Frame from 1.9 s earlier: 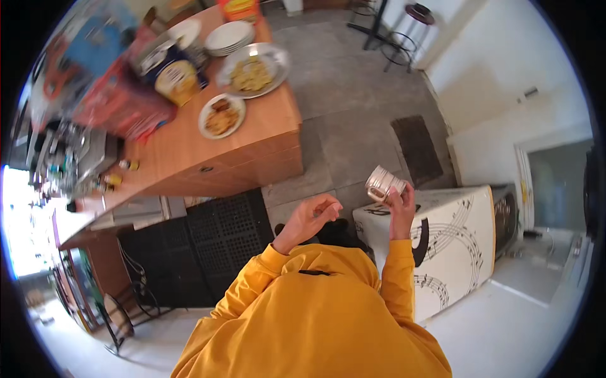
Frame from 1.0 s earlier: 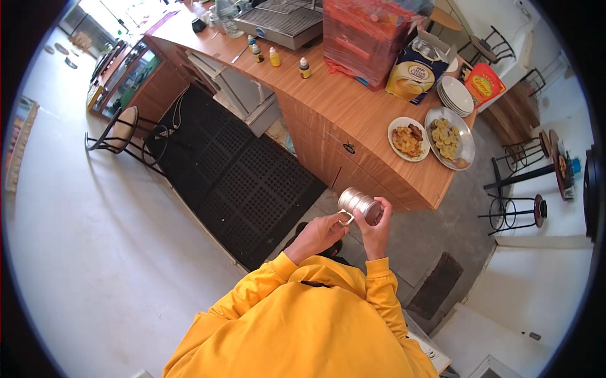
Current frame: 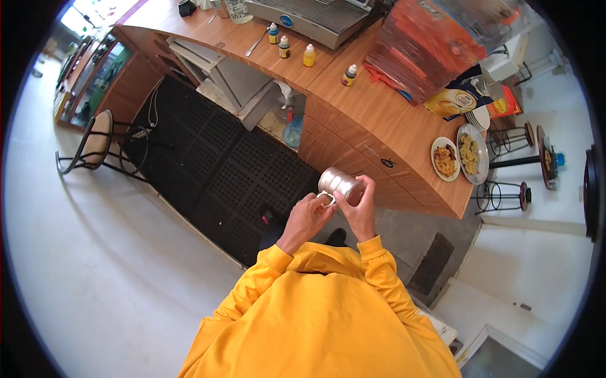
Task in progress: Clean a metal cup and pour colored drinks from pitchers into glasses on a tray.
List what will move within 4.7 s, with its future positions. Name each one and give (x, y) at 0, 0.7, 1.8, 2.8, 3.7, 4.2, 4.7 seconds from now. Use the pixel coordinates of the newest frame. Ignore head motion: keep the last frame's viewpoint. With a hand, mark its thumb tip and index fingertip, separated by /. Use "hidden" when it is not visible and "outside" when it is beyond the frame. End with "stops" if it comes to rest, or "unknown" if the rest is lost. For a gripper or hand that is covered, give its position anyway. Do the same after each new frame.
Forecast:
ribbed metal cup: (341, 186) (277, 124) (177, 58) (152, 27) (132, 32) (132, 18) (121, 5)
left hand: (336, 208)/(328, 207) (266, 143)/(263, 139) (152, 66)/(163, 59) (137, 24)/(140, 26) (129, 22)/(131, 25) (126, 21)/(128, 25) (129, 15)/(131, 14)
right hand: (336, 194)/(358, 177) (268, 127)/(299, 116) (171, 58)/(188, 56) (155, 23)/(160, 21) (137, 23)/(147, 20) (133, 5)/(148, 3) outside

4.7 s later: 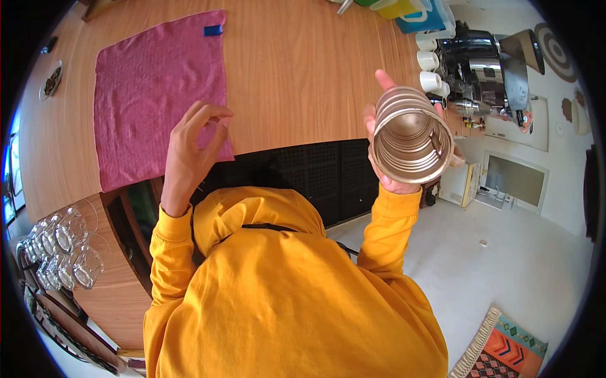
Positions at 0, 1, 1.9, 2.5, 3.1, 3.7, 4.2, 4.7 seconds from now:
ribbed metal cup: (411, 138) (262, 136) (167, 188) (229, 160) (283, 169) (280, 177) (292, 168) (300, 165)
pink cloth: (159, 99) (159, 99) (171, 89) (270, 161) (312, 140) (315, 153) (317, 170) (305, 131)
left hand: (227, 120)/(227, 114) (274, 170)/(240, 89) (202, 204)/(137, 161) (255, 187)/(234, 123) (285, 194)/(303, 139) (282, 210)/(303, 168) (293, 191)/(307, 138) (307, 186)/(306, 140)
right hand: (440, 104)/(375, 75) (310, 99)/(267, 92) (193, 109)/(189, 103) (245, 202)/(243, 168) (285, 216)/(267, 169) (297, 254)/(286, 193) (327, 171)/(303, 159) (318, 171)/(318, 152)

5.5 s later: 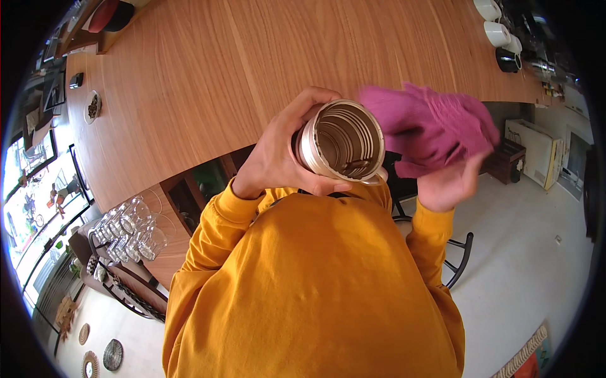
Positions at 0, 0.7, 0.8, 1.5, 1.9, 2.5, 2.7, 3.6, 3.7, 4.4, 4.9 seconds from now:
ribbed metal cup: (341, 142) (349, 185) (346, 183) (285, 178) (233, 154) (240, 165) (231, 195) (150, 255) (149, 254) (145, 253) (140, 252)
pink cloth: (431, 128) (399, 108) (399, 106) (264, 72) (264, 78) stops
left hand: (346, 189)/(343, 107) (349, 224)/(337, 131) (342, 222)/(331, 124) (298, 234)/(255, 139) (238, 171)/(221, 145) (248, 182)/(222, 174) (234, 213)/(216, 210) (146, 252)/(142, 264) (144, 251)/(141, 263) stops
right hand: (487, 153)/(469, 111) (459, 121)/(427, 82) (459, 113)/(430, 80) (280, 106)/(269, 94) (249, 134)/(260, 137) (250, 156)/(256, 160) (255, 165)/(253, 167) (228, 132)/(228, 132) (229, 130)/(230, 131) (233, 121)/(237, 123) (234, 123)/(236, 126)

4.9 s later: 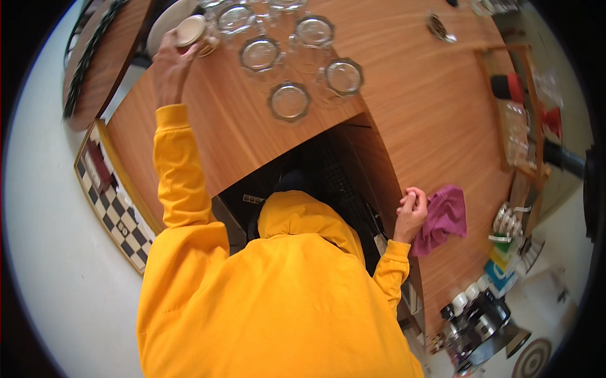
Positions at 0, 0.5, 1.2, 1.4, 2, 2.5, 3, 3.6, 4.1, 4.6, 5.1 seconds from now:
ribbed metal cup: (193, 34) (215, 36) (215, 36) (215, 36) (215, 36) (215, 36) hidden hidden hidden hidden hidden
pink cloth: (442, 217) (442, 217) (433, 214) (443, 239) (465, 278) (445, 185) (429, 159) (440, 152) stops
left hand: (199, 41)/(174, 29) (380, 164)/(392, 152) (445, 191)/(445, 183) (443, 216)/(444, 208) (441, 235)/(450, 224) (451, 141)/(466, 123) (421, 138)/(436, 118) unknown
right hand: (412, 191)/(407, 189) (438, 236)/(439, 232) (448, 224)/(454, 224) (453, 255)/(455, 255) (473, 322)/(479, 317) (468, 202)/(481, 195) (420, 169)/(440, 160) (422, 214)/(442, 206) (435, 185)/(452, 176) (438, 162)/(454, 155) (442, 250)/(436, 245)

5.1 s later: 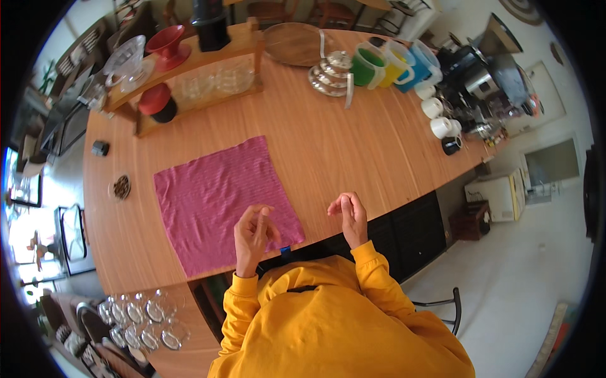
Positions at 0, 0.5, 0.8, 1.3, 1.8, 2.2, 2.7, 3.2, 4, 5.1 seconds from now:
left hand: (264, 208)/(271, 209) (349, 211)/(348, 217) (415, 205)/(409, 210) (474, 210)/(469, 215) (497, 192)/(495, 195) (505, 182)/(504, 185) (516, 177)/(515, 180) (518, 162)/(518, 165) (518, 137)/(517, 140) (496, 86)/(495, 88)
right hand: (344, 198)/(337, 202) (420, 239)/(410, 241) (445, 239)/(436, 238) (481, 256)/(474, 256) (501, 235)/(495, 232) (507, 220)/(502, 218) (519, 207)/(516, 206) (521, 187)/(518, 187) (521, 153)/(519, 153) (499, 92)/(498, 93)

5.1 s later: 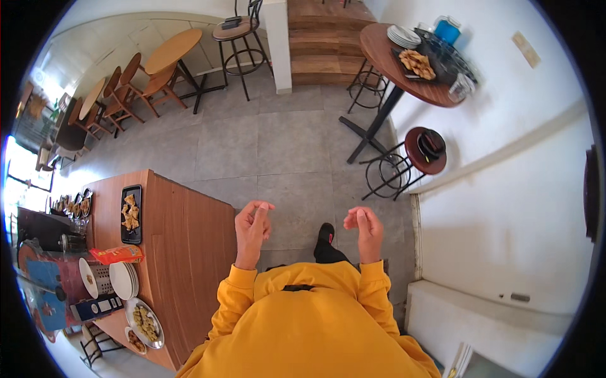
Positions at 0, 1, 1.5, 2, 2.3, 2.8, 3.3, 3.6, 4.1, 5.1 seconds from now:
left hand: (263, 203)/(271, 209) (180, 107)/(187, 108) (150, 88)/(155, 83) (122, 101)/(125, 96) (103, 109)/(104, 105) (88, 139)/(90, 138) (68, 156)/(71, 153) (60, 175)/(63, 172) (51, 195)/(54, 191) (57, 206)/(59, 210)
right hand: (361, 209)/(351, 211) (228, 62)/(227, 69) (169, 99)/(173, 103) (136, 103)/(136, 110) (113, 115)/(112, 119) (91, 138)/(92, 140) (71, 152)/(73, 152) (64, 163)/(67, 163) (52, 186)/(54, 187) (52, 208)/(52, 210)

